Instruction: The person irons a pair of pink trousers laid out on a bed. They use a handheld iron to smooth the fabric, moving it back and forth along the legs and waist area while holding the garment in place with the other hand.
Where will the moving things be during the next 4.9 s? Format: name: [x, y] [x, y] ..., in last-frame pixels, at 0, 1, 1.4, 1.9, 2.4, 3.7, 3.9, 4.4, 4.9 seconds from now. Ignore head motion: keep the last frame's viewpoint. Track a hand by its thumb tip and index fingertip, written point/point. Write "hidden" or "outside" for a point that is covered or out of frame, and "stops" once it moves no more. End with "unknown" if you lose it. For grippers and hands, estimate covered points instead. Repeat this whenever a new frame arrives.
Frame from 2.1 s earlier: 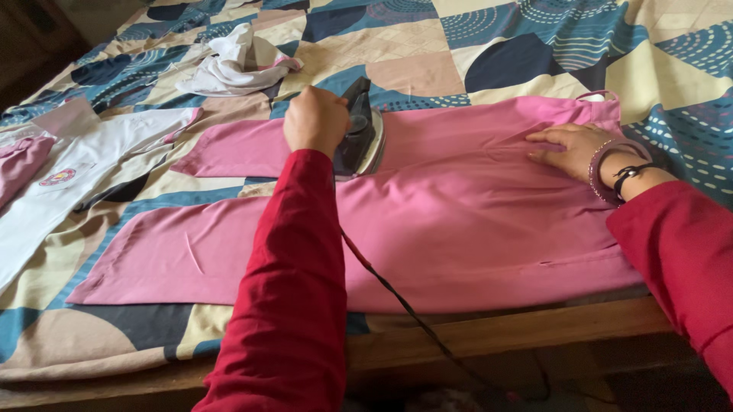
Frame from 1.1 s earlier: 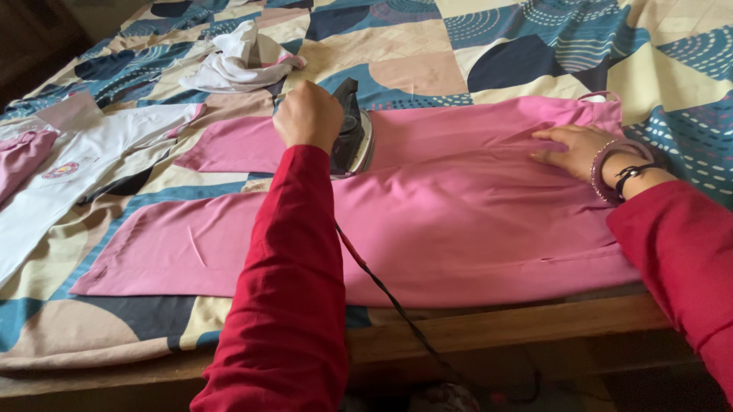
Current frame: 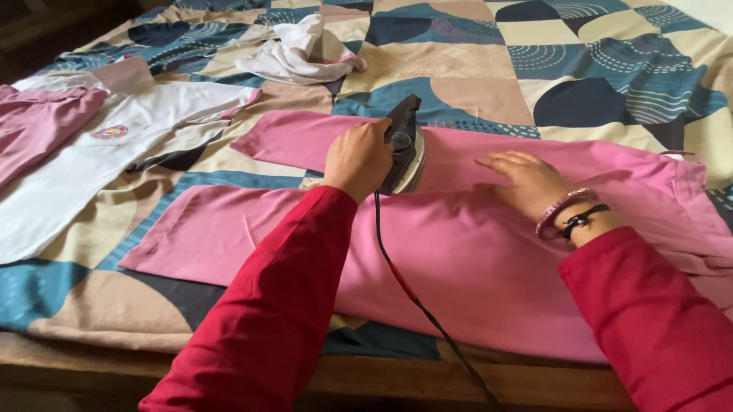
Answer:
black corded clothes iron: [400, 147] [386, 145] [386, 143] [381, 142] [382, 143] [357, 139] [366, 138] [359, 138] [354, 137]
left hand: [386, 149]/[387, 123] [376, 145]/[376, 114] [377, 138]/[377, 112] [369, 137]/[370, 114] [361, 130]/[369, 114] [335, 124]/[338, 108] [357, 128]/[354, 111] [351, 133]/[348, 108] [344, 133]/[341, 109]

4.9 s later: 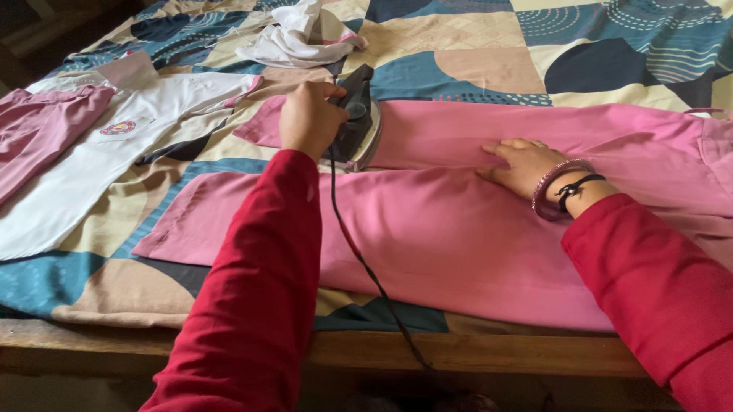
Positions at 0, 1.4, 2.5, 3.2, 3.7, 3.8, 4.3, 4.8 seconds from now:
black corded clothes iron: [354, 119] [343, 119] [332, 119] [320, 121] [313, 122] stops
left hand: [343, 115]/[339, 91] [334, 115]/[330, 91] [318, 118]/[317, 93] [300, 115]/[302, 94] [296, 109]/[296, 96] [292, 102]/[292, 96] [292, 110]/[292, 96] [291, 104]/[293, 94]

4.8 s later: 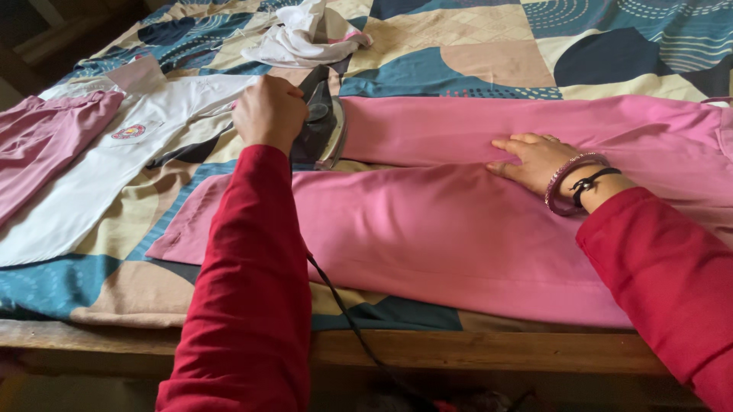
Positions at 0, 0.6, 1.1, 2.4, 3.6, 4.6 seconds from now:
black corded clothes iron: [315, 119] [309, 120] [306, 118] [298, 120] [285, 112] [265, 124]
left hand: [296, 103]/[297, 94] [284, 93]/[281, 97] [283, 95]/[283, 93] [272, 95]/[270, 98] [264, 100]/[267, 100] [237, 104]/[244, 97]

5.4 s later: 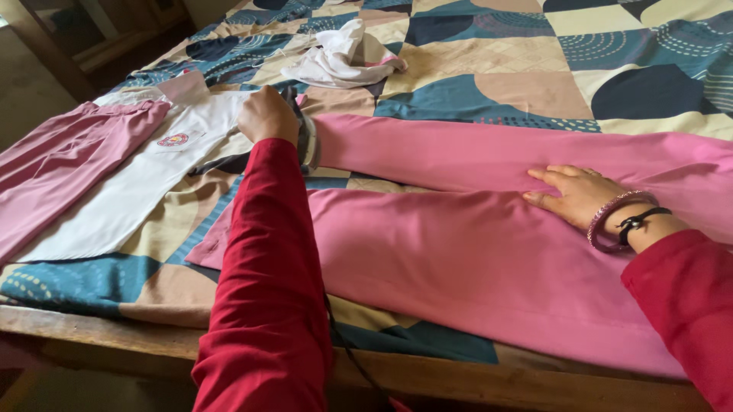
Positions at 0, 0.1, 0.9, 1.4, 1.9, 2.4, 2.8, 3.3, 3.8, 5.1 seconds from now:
black corded clothes iron: [300, 130] [297, 132] [306, 131] [353, 135] [335, 128] [321, 130] [296, 132] [347, 136] [330, 133] [328, 137]
left hand: [283, 101]/[275, 106] [276, 102]/[269, 103] [287, 111]/[285, 92] [341, 126]/[340, 105] [317, 113]/[324, 98] [305, 105]/[304, 107] [276, 108]/[279, 104] [326, 116]/[333, 105] [310, 107]/[304, 108] [319, 129]/[315, 106]

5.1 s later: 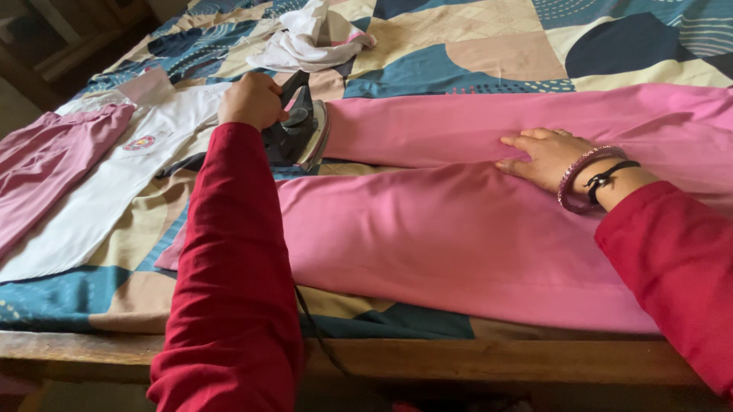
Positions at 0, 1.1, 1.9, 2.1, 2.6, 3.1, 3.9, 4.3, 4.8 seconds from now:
black corded clothes iron: [295, 122] [303, 117] [304, 123] [313, 110] [318, 112] [323, 110] [337, 113] [340, 115] [349, 116]
left hand: [285, 116]/[278, 91] [292, 113]/[286, 86] [293, 119]/[288, 100] [300, 107]/[295, 80] [304, 107]/[302, 82] [313, 107]/[308, 79] [331, 103]/[322, 81] [332, 105]/[324, 84] [346, 103]/[336, 81]

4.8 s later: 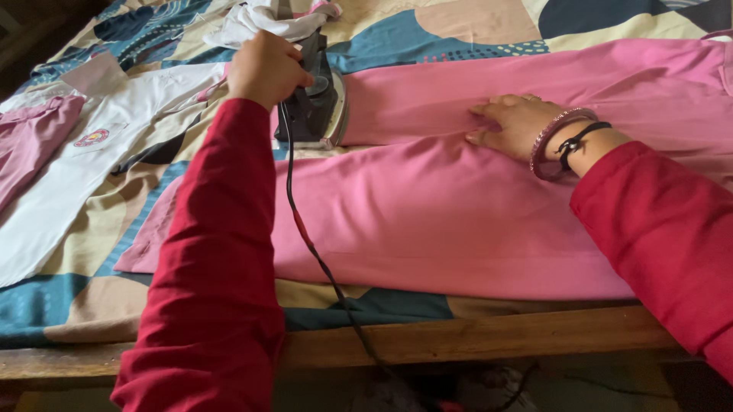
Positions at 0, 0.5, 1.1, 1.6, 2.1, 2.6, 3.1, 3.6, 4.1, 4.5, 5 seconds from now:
black corded clothes iron: [314, 95] [323, 88] [329, 81] [327, 78] [326, 77] [329, 78] [338, 79] [333, 87] [330, 95] [335, 85] [338, 87]
left hand: [309, 81]/[297, 59] [305, 61]/[303, 59] [308, 65]/[311, 63] [319, 73]/[312, 48] [321, 74]/[311, 48] [324, 71]/[316, 51] [333, 72]/[322, 52] [332, 80]/[318, 59] [326, 88]/[314, 66] [335, 82]/[329, 45] [335, 85]/[327, 51]
right hand: [470, 139]/[475, 105] [469, 136]/[474, 103] [470, 136]/[473, 106] [470, 138]/[475, 104] [467, 138]/[470, 106] [451, 157]/[445, 140] [449, 161]/[440, 129] [451, 151]/[442, 132] [466, 140]/[465, 111] stops

